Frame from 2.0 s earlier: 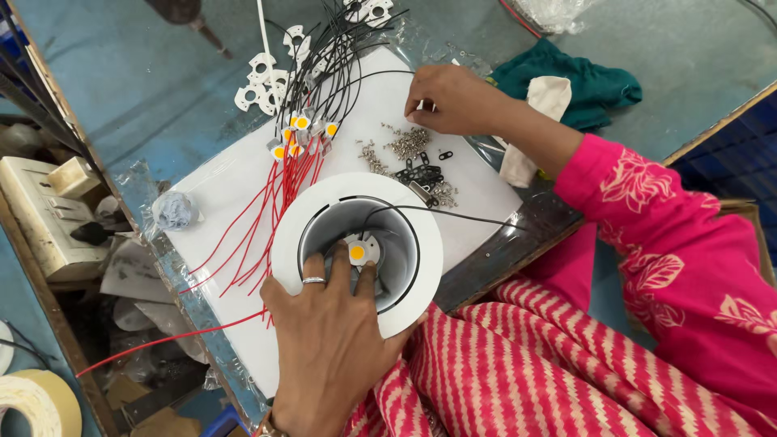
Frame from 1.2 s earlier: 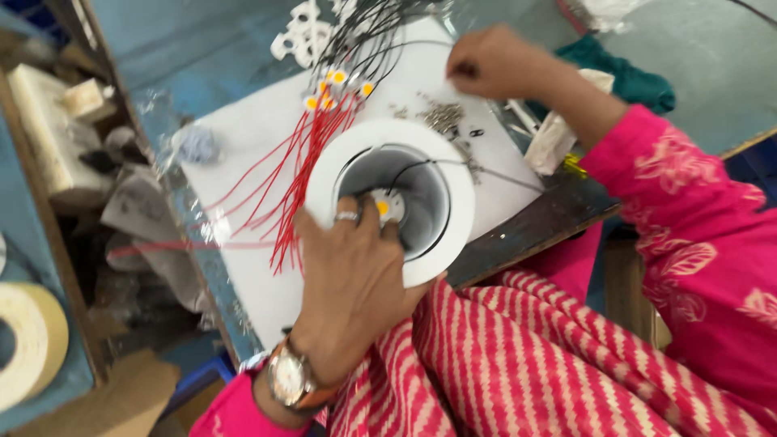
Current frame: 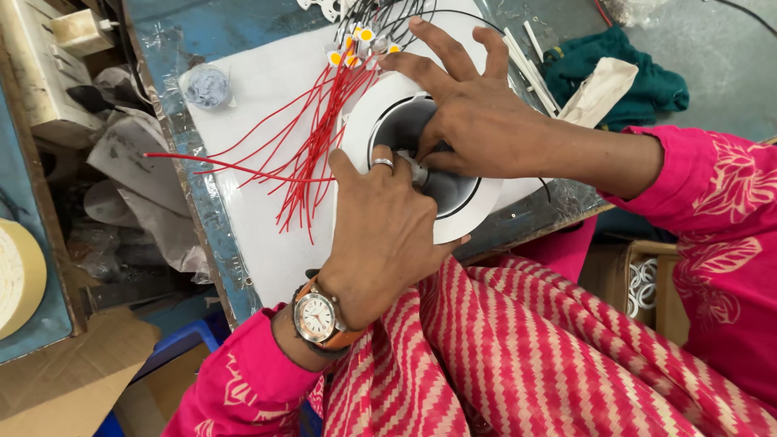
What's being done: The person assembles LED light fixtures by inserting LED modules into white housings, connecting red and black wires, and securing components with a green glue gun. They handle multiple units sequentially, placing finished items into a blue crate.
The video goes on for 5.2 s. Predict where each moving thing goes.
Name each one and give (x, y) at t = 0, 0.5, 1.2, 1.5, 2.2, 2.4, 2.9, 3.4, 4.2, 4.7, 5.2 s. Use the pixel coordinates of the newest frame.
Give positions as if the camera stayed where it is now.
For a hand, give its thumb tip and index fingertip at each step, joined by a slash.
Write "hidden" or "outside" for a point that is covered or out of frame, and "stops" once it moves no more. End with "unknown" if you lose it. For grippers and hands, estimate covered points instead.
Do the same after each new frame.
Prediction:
green electric screwdriver: hidden hidden hidden (511, 5) (632, 45) (638, 65) (662, 81) (667, 49) (684, 74) (592, 26) outside
LED module with red and black wires: (412, 170) (409, 166) (420, 166) (415, 161) (419, 159) (418, 158) (422, 161) (443, 157) (424, 163) (418, 159) (394, 166)
left hand: (465, 234)/(408, 210) (467, 235)/(408, 215) (470, 236)/(417, 207) (470, 229)/(412, 210) (468, 226)/(411, 212) (471, 227)/(413, 212) (473, 231)/(413, 214) (445, 180)/(419, 167) (406, 154)/(399, 137) (434, 150)/(401, 128) (432, 43)/(425, 24)
right hand: (435, 167)/(432, 160) (434, 152)/(434, 139) unknown

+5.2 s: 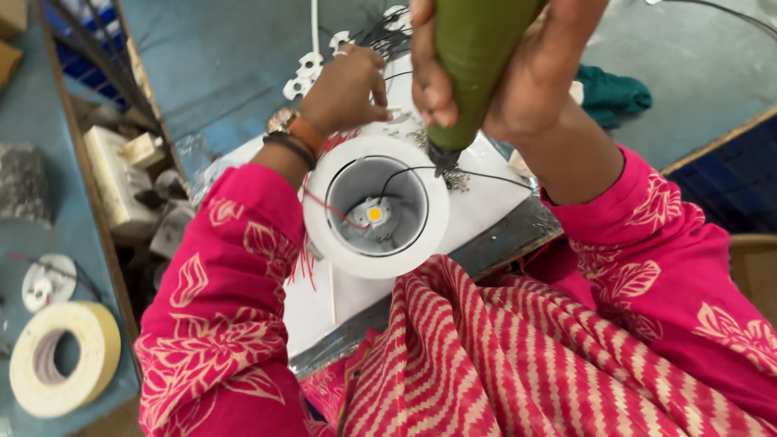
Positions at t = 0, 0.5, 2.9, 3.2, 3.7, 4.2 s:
green electric screwdriver: (471, 58) (454, 45) (494, 108) (491, 104) (493, 101) (498, 27)
left hand: (390, 115)/(381, 102) (390, 100)/(402, 95) (342, 183)/(337, 188) (346, 184)/(342, 180) (350, 176)/(345, 177) (155, 214)/(269, 174)
right hand: outside/(434, 40) outside/(400, 42) (588, 34)/(503, 79) (575, 29)/(499, 78) (585, 26)/(504, 75) outside/(465, 40)

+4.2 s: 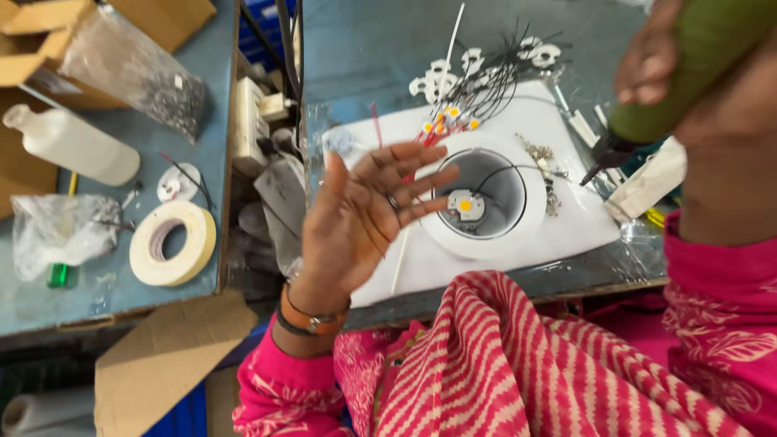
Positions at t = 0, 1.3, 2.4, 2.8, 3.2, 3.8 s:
green electric screwdriver: (686, 67) (615, 140) (618, 140) (623, 132) (632, 140) (639, 140)
left hand: (326, 153)/(416, 147) (491, 293)/(448, 225) (495, 287)/(451, 234) (497, 290)/(463, 228) stops
right hand: outside/(638, 72) (699, 81)/(618, 131) (709, 94)/(620, 135) (739, 102)/(611, 122) (735, 91)/(636, 143) (749, 119)/(631, 130)

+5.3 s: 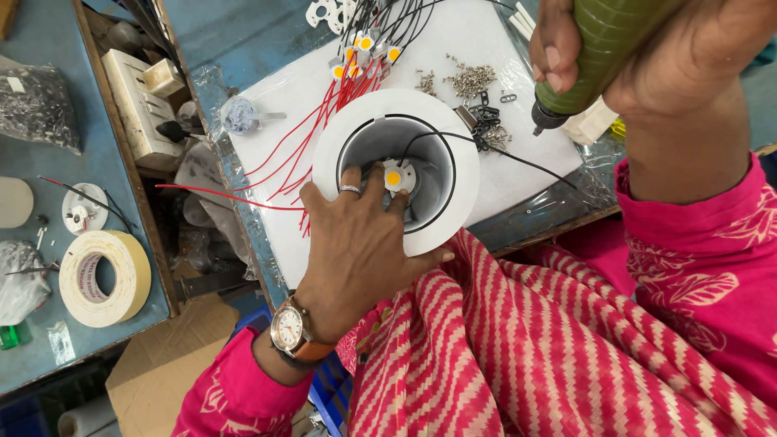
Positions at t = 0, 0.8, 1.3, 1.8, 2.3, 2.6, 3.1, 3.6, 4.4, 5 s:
green electric screwdriver: (595, 46) (671, 38) (664, 47) (670, 39) (663, 38) (676, 18) (649, 23) (583, 68) (491, 89) (511, 90)
left hand: (447, 260)/(401, 199) (543, 282)/(543, 260) (490, 166)/(495, 151) (493, 156)/(495, 145) (493, 150)/(492, 146) (509, 147)/(499, 150) (459, 243)/(444, 233) (430, 218)/(405, 218) (389, 186)/(394, 184) (394, 216)/(378, 202)
right hand: outside/(577, 12) outside outside/(644, 8) outside/(702, 14) outside/(702, 21) outside/(679, 2) outside/(650, 3) outside/(567, 110) (568, 147)/(412, 83) (577, 153)/(421, 82)

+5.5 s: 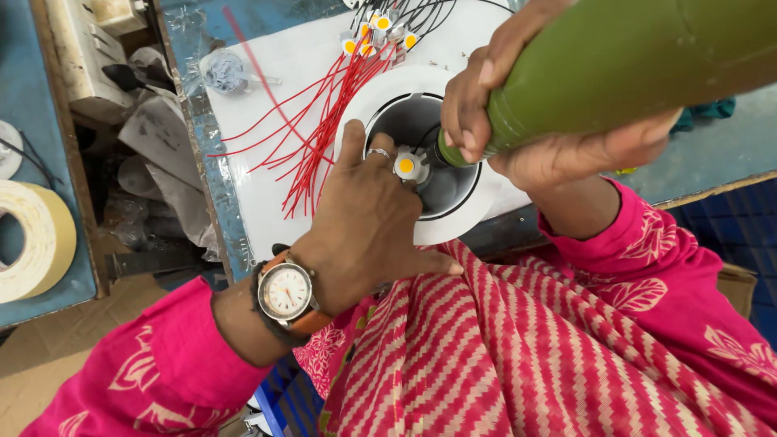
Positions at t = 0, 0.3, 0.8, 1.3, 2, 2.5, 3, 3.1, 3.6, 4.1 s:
green electric screwdriver: (607, 67) (618, 70) (581, 34) (731, 48) (722, 60) (723, 26) (721, 58) (703, 66) (633, 63) (550, 77)
left hand: (453, 276)/(380, 213) (460, 277)/(391, 216) (449, 269)/(398, 210) (538, 223)/(550, 202) (506, 164)/(508, 160) (577, 196)/(583, 177) (435, 224)/(424, 224) (425, 211)/(417, 209) (407, 192)/(404, 188) (386, 185)/(374, 179)
right hand: (682, 132)/(498, 75) (748, 124)/(512, 99) (690, 76)/(473, 46) outside/(754, 16) outside/(694, 26) outside/(703, 2) outside/(718, 47) outside/(701, 74) outside/(586, 71) (680, 114)/(463, 59)

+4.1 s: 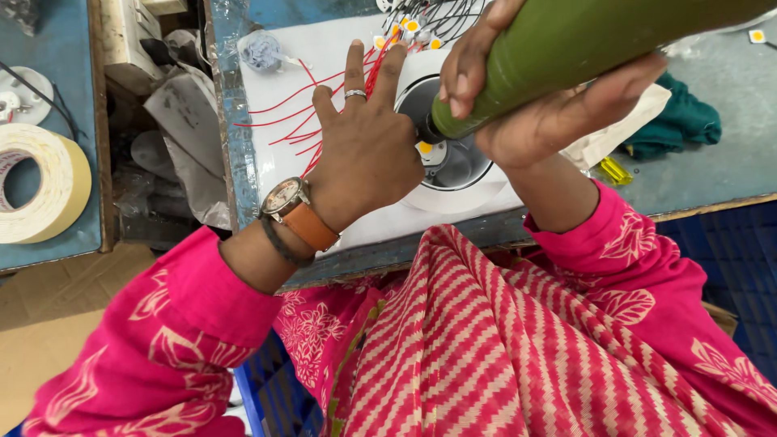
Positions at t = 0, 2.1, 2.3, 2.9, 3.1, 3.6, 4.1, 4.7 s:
white round light housing: (444, 134) (473, 134) (453, 101) (422, 93) (459, 127) (467, 137) (462, 129) (458, 140)
LED module with red and black wires: (426, 148) (449, 139) (444, 127) (442, 114) (439, 126) (434, 124) (428, 122) (426, 133)
left hand: (403, 158)/(392, 153) (427, 117)/(441, 58) (408, 87)/(414, 34) (381, 110)/(371, 61) (414, 145)/(386, 91) (427, 158)/(397, 98) (416, 148)/(390, 89) (414, 152)/(392, 95)
right hand: (674, 82)/(499, 27) outside (581, 105)/(595, 64) (491, 156)/(498, 117) (593, 142)/(598, 134) (471, 143)/(472, 128) (500, 151)/(498, 128) (585, 204)/(583, 190)

